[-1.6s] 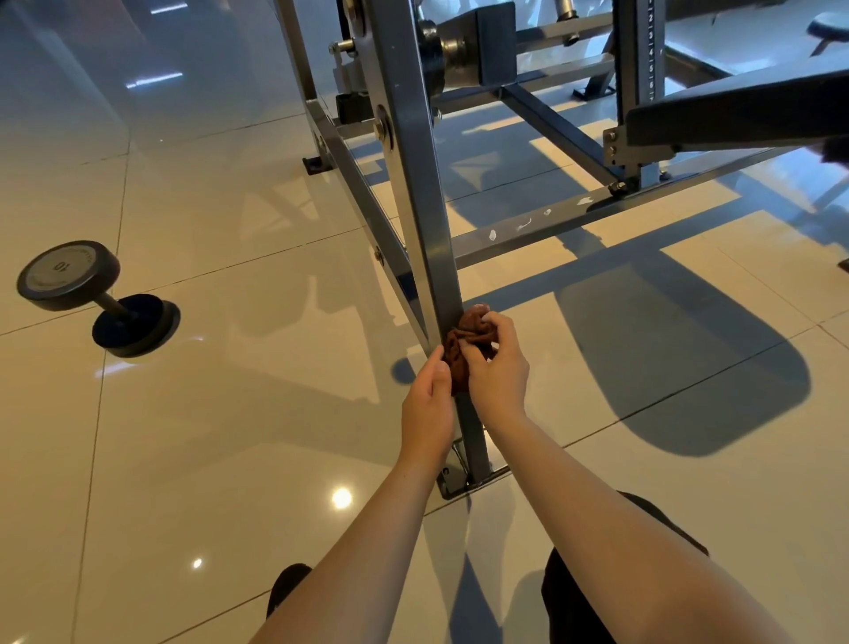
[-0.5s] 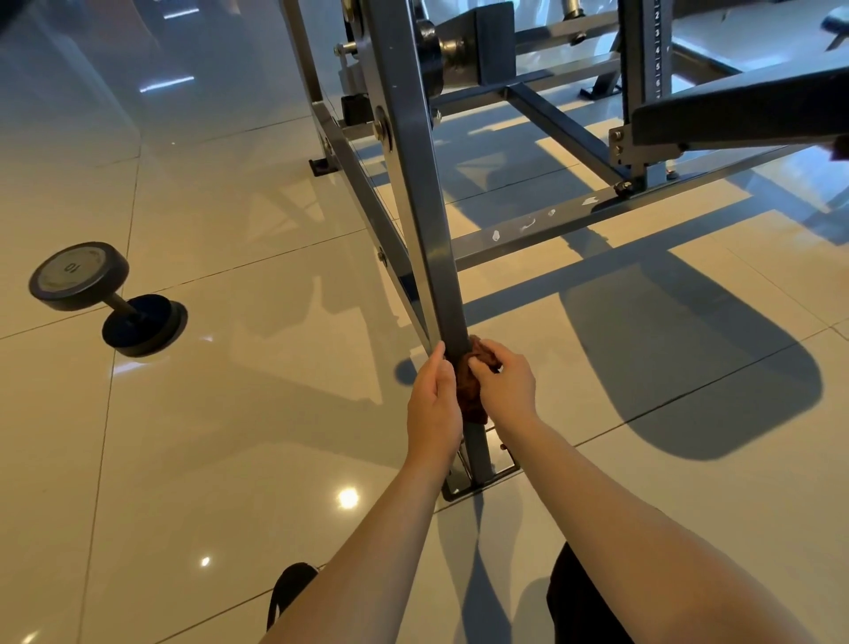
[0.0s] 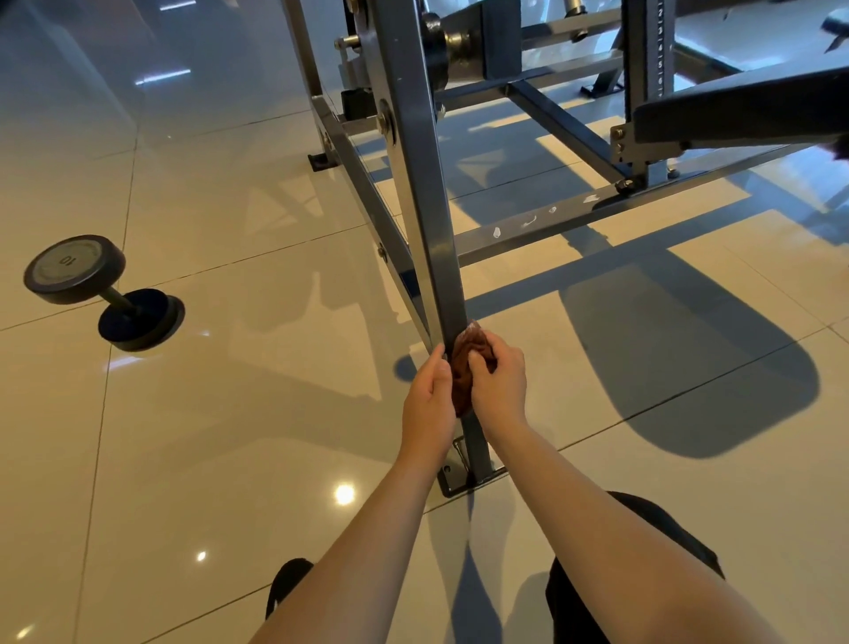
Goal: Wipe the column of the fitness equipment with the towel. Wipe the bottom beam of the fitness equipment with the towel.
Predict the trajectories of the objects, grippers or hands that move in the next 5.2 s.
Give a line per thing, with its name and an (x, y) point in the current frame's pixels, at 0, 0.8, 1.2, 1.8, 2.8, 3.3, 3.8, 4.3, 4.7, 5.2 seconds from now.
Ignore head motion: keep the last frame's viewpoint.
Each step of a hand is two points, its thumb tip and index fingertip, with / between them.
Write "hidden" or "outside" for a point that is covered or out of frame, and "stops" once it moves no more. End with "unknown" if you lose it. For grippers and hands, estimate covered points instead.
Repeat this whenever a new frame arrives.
brown towel: (467, 363) (467, 385) (479, 428) (491, 465) (477, 447) (541, 392) (638, 298) (612, 208) (601, 215) (535, 215)
left hand: (441, 360)/(441, 344) (450, 398)/(458, 375) (474, 444)/(470, 413) (453, 452)/(462, 445) (457, 414)/(451, 390) (535, 376)/(530, 369) (628, 260)/(622, 262) (593, 191)/(603, 192) (588, 217)/(593, 200) (525, 218)/(524, 207)
right hand: (479, 350)/(477, 329) (469, 373)/(474, 356) (491, 421)/(485, 401) (506, 443)/(512, 424) (483, 429)/(482, 413) (563, 368)/(557, 346) (671, 272)/(668, 249) (624, 189)/(627, 168) (604, 207)/(603, 185) (542, 215)/(530, 196)

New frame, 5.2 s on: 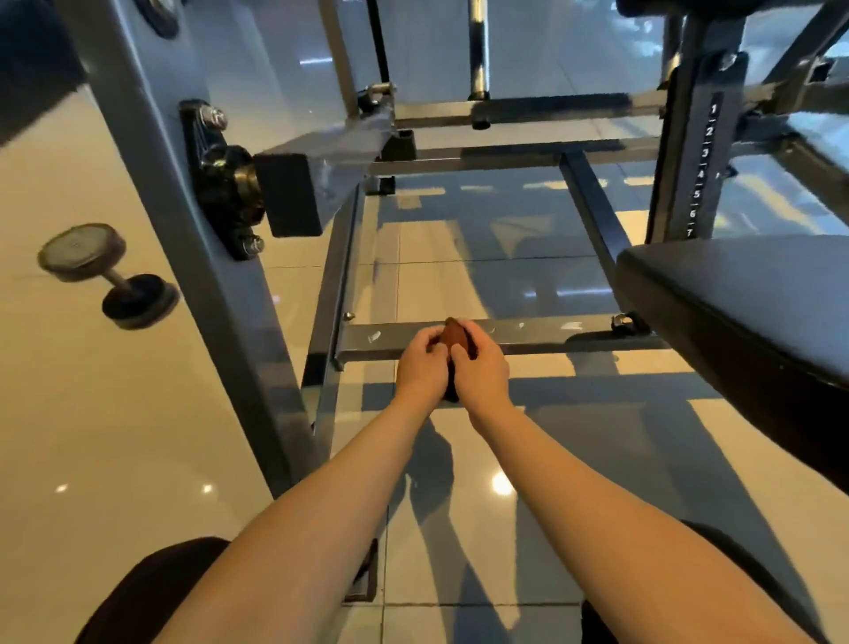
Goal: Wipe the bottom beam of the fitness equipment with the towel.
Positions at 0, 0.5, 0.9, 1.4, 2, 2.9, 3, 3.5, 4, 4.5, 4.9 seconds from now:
brown towel: (454, 343) (398, 342) (387, 324) (367, 336) (379, 333) (388, 333) (400, 331) (404, 331) (391, 330) (385, 329) (403, 336)
left hand: (438, 344)/(448, 329) (384, 347)/(394, 331) (363, 360)/(357, 342) (359, 355)/(358, 343) (354, 346)/(354, 339) (356, 351)/(352, 339) (351, 347)/(351, 338) (350, 346)/(348, 339) (343, 342)/(348, 339) (338, 341)/(345, 339) (361, 358)/(355, 343)
right hand: (460, 346)/(457, 319) (405, 348)/(393, 326) (391, 340)/(378, 324) (372, 348)/(357, 339) (393, 351)/(375, 338) (390, 350)/(376, 336) (397, 346)/(387, 335) (391, 352)/(379, 345) (373, 344)/(364, 333) (361, 343)/(349, 334) (376, 354)/(365, 338)

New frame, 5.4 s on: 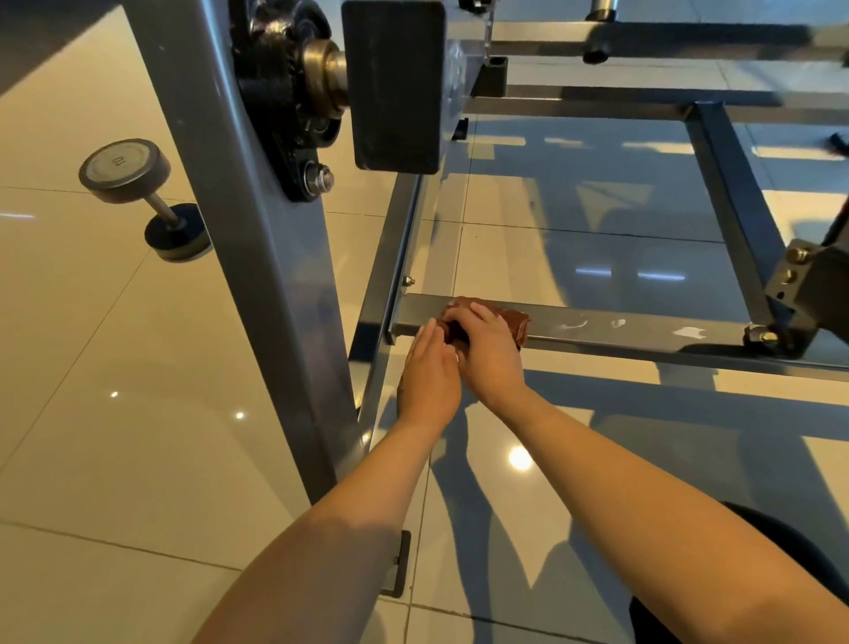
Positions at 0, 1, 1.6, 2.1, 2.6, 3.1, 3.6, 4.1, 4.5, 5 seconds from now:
brown towel: (486, 320) (575, 332) (525, 318) (551, 319) (574, 321) (553, 318) (537, 317) (547, 319) (540, 321) (492, 318)
left hand: (442, 347)/(436, 320) (466, 346)/(468, 325) (474, 331)/(477, 314) (471, 332)/(476, 316) (468, 326)/(471, 313) (460, 328)/(461, 314) (466, 330)/(470, 315) (493, 334)/(493, 318) (483, 339)/(486, 321) (446, 347)/(441, 323)
right hand: (454, 341)/(442, 319) (544, 348)/(545, 318) (495, 337)/(484, 317) (526, 327)/(524, 313) (549, 312)/(547, 308) (519, 328)/(513, 310) (497, 334)/(492, 322) (504, 345)/(499, 332) (502, 347)/(494, 330) (463, 348)/(452, 331)

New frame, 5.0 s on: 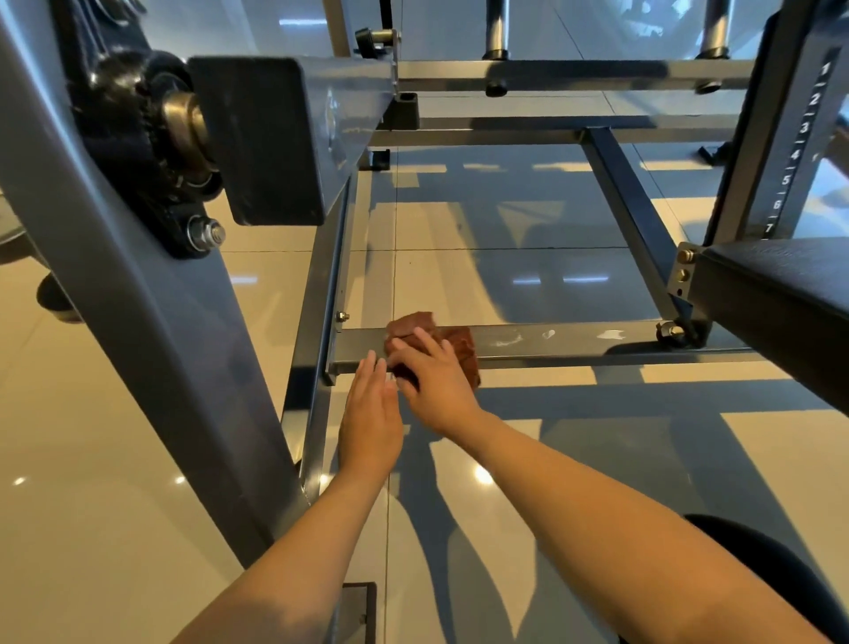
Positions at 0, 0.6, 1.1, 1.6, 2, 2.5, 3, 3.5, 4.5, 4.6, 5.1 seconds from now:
brown towel: (430, 344) (446, 347) (532, 348) (557, 344) (564, 343) (536, 343) (532, 340) (521, 349) (542, 348) (552, 351) (538, 338)
left hand: (387, 380)/(380, 356) (391, 380)/(389, 361) (418, 357)/(421, 341) (466, 350)/(462, 326) (481, 351)/(476, 321) (471, 355)/(472, 326) (476, 352)/(473, 331) (476, 355)/(477, 333) (496, 353)/(497, 331) (496, 348)/(497, 327) (498, 346)/(500, 327)
right hand: (404, 379)/(391, 362) (429, 361)/(422, 348) (515, 371)/(508, 352) (524, 354)/(519, 348) (537, 348)/(536, 322) (503, 356)/(510, 325) (502, 347)/(510, 330) (496, 367)/(493, 352) (547, 349)/(538, 340) (555, 346)/(549, 341) (523, 350)/(521, 347)

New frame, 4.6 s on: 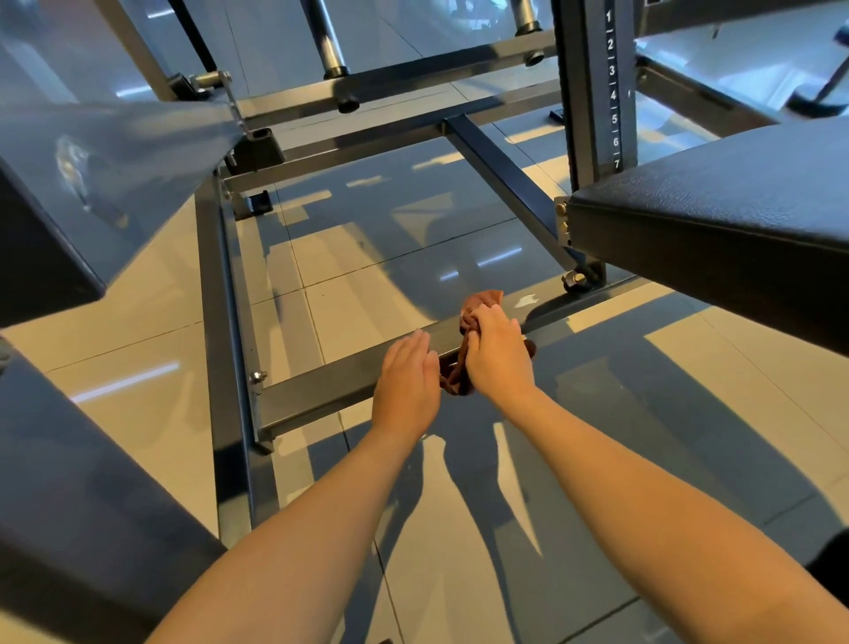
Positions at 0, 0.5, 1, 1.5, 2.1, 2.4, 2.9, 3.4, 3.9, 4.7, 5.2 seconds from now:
brown towel: (478, 335) (460, 327) (450, 336) (501, 350) (524, 357) (518, 361) (521, 363) (539, 353) (536, 326) (541, 301) (534, 303)
left hand: (424, 351)/(419, 330) (425, 348)/(423, 329) (424, 350)/(427, 331) (480, 336)/(490, 328) (533, 361)/(532, 343) (499, 307)/(530, 326) (493, 301)/(519, 316) (533, 333)/(540, 319) (500, 304)/(508, 296) (475, 316)/(480, 300) (473, 317)/(477, 301)
right hand: (479, 329)/(472, 326) (450, 343)/(448, 341) (448, 351)/(442, 347) (510, 322)/(507, 304) (555, 310)/(553, 315) (549, 317)/(557, 308) (560, 336)/(541, 327) (557, 318)/(551, 305) (555, 307)/(545, 295) (514, 307)/(515, 295) (506, 314)/(508, 297)

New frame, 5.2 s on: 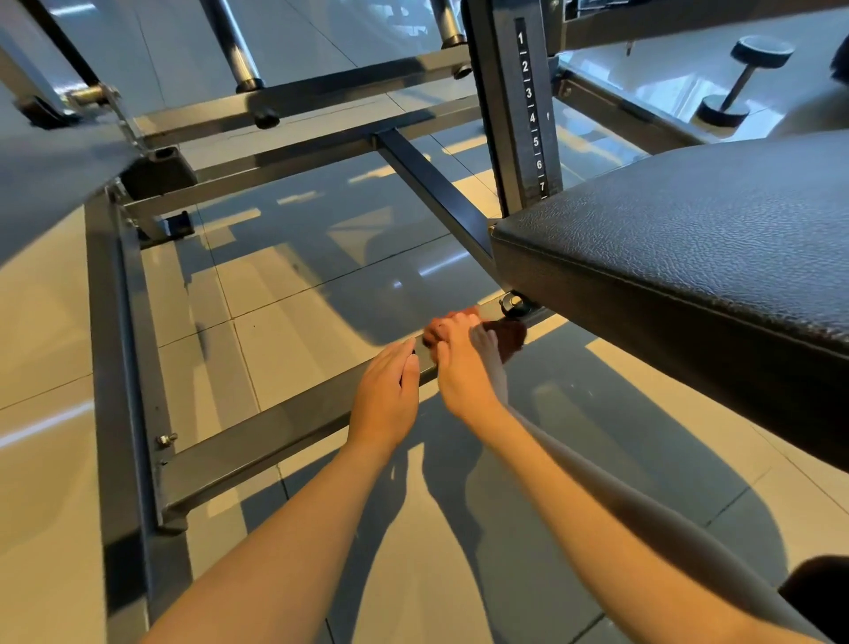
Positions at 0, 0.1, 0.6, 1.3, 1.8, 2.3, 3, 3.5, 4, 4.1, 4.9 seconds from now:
brown towel: (472, 332) (460, 342) (459, 342) (448, 331) (441, 326) (464, 327) (402, 380) (387, 381) (395, 370) (366, 388) (316, 440)
left hand: (407, 356)/(412, 335) (406, 356)/(415, 337) (408, 360)/(413, 339) (413, 366)/(413, 341) (404, 369)/(405, 342) (390, 391)/(386, 363) (364, 410)/(358, 388) (367, 406)/(357, 385) (346, 421)/(339, 395) (306, 443)/(293, 417) (285, 460)/(276, 432)
right hand: (444, 345)/(446, 326) (424, 361)/(418, 344) (434, 343)/(427, 333) (448, 336)/(443, 329) (439, 338)/(437, 327) (476, 344)/(478, 328) (384, 392)/(372, 386) (376, 397)/(368, 373) (362, 378)/(358, 378) (326, 400)/(325, 399) (316, 418)/(299, 413)

